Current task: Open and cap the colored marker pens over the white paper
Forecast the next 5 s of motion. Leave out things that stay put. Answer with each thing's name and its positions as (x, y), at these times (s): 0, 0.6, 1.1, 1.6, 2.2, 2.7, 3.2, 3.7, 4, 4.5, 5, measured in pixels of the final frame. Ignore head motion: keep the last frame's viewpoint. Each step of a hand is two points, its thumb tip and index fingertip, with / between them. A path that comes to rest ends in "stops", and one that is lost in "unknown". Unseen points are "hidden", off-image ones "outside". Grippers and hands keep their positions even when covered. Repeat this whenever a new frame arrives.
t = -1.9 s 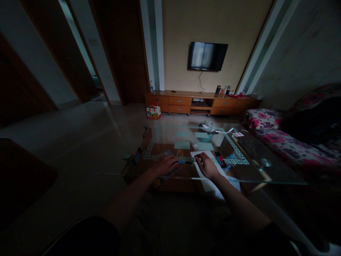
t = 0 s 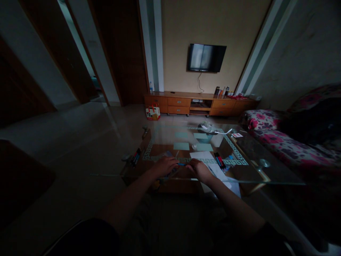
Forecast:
right hand: (187, 166)/(187, 168) (189, 166)/(189, 164) (200, 154)/(198, 154) (199, 159)/(197, 158) (199, 164)/(195, 159) (198, 165)/(194, 158) (194, 161)/(191, 157) (190, 164)/(189, 166) stops

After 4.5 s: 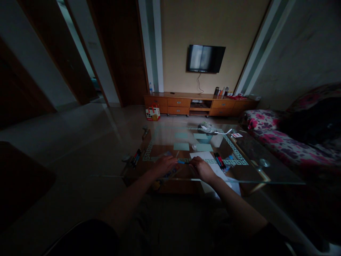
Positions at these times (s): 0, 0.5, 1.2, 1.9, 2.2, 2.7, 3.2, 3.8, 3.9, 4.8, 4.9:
black pen cap: hidden hidden hidden hidden hidden hidden (191, 151) (195, 146) (196, 145) (193, 158) (193, 159)
thin white pen refill: hidden hidden hidden hidden hidden hidden hidden (191, 153) (190, 152) (182, 150) (182, 150)
left hand: (176, 164)/(180, 162) (177, 164)/(179, 161) (176, 164)/(179, 161) (176, 163)/(179, 161) (176, 163)/(179, 161) (179, 165)/(180, 166) (184, 164)/(186, 163) (188, 165)/(187, 164) (187, 165)/(187, 164) (182, 162)/(181, 160) (182, 162)/(182, 160)
right hand: (191, 165)/(189, 167) (191, 164)/(191, 166) (192, 165)/(190, 161) (192, 162)/(191, 162) (192, 158)/(192, 159) (193, 157)/(195, 150) (194, 148)/(196, 143) (199, 143)/(202, 139) (202, 142)/(205, 139) (194, 159)/(190, 155) (194, 159)/(190, 156)

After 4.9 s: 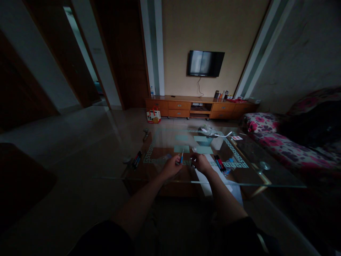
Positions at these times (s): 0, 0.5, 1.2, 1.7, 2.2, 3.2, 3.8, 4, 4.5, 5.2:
right hand: (194, 162)/(190, 158) (194, 162)/(190, 158) (190, 153)/(187, 150) (189, 155)/(184, 150) (188, 155)/(183, 152) (195, 154)/(192, 152) (192, 159)/(190, 156) (192, 164)/(189, 159) (191, 166)/(188, 161) (187, 157)/(184, 158)

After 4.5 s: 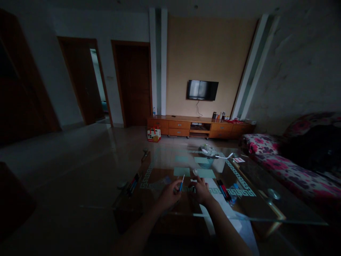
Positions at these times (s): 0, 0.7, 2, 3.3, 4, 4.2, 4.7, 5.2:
blue marker pen: (181, 187) (180, 187) (181, 192) (181, 196) (176, 189) stops
thin white pen refill: (183, 178) (181, 176) (181, 179) (190, 186) (185, 189) stops
left hand: (181, 193)/(183, 182) (183, 193)/(182, 181) (184, 202)/(182, 182) (184, 203)/(183, 181) (179, 194)/(177, 177) stops
right hand: (192, 193)/(189, 187) (188, 183)/(185, 183) (183, 197)/(179, 187) (194, 191)/(192, 180) (188, 206)/(183, 201) (187, 207)/(183, 202) (191, 203)/(186, 203) (191, 201)/(186, 200)

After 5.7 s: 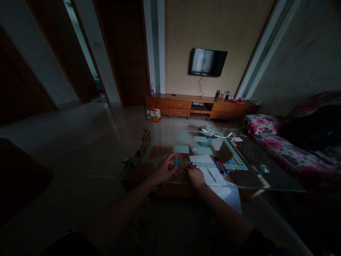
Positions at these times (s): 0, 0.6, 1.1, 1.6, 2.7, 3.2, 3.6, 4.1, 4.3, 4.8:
blue marker pen: (175, 164) (176, 163) (176, 165) (180, 170) (176, 166) (178, 162) (179, 164) stops
left hand: (178, 168)/(177, 155) (178, 168)/(177, 159) (179, 170)/(178, 165) (183, 173)/(184, 170) (176, 162)/(172, 156) (179, 165)/(180, 159) (181, 166)/(183, 159) (181, 166)/(182, 161) (181, 167)/(182, 162) (178, 165)/(180, 160)
right hand: (190, 172)/(185, 171) (187, 172)/(184, 172) (183, 170)/(181, 171) (184, 167)/(184, 166) (183, 169)/(185, 167) (185, 172)/(184, 171) (186, 171)/(184, 171) stops

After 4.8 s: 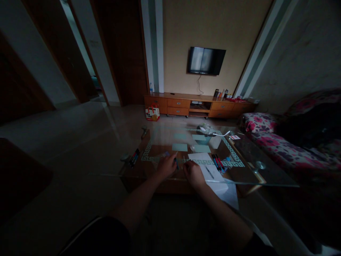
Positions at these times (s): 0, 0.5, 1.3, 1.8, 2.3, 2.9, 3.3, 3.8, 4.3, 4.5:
blue marker pen: (176, 164) (176, 165) (177, 166) (176, 164) (176, 162) (177, 165) (174, 163) (171, 160) (174, 159) (174, 157)
left hand: (176, 163)/(178, 157) (173, 173)/(174, 166) (178, 171)/(181, 165) (176, 167)/(179, 162) (175, 165)/(179, 159) (176, 167)/(179, 165) (176, 163)/(177, 162) (173, 158)/(173, 157) (176, 160)/(177, 156) (176, 157)/(175, 153)
right hand: (185, 166)/(183, 167) (184, 176)/(184, 176) (187, 173)/(185, 170) (184, 168)/(183, 166) stops

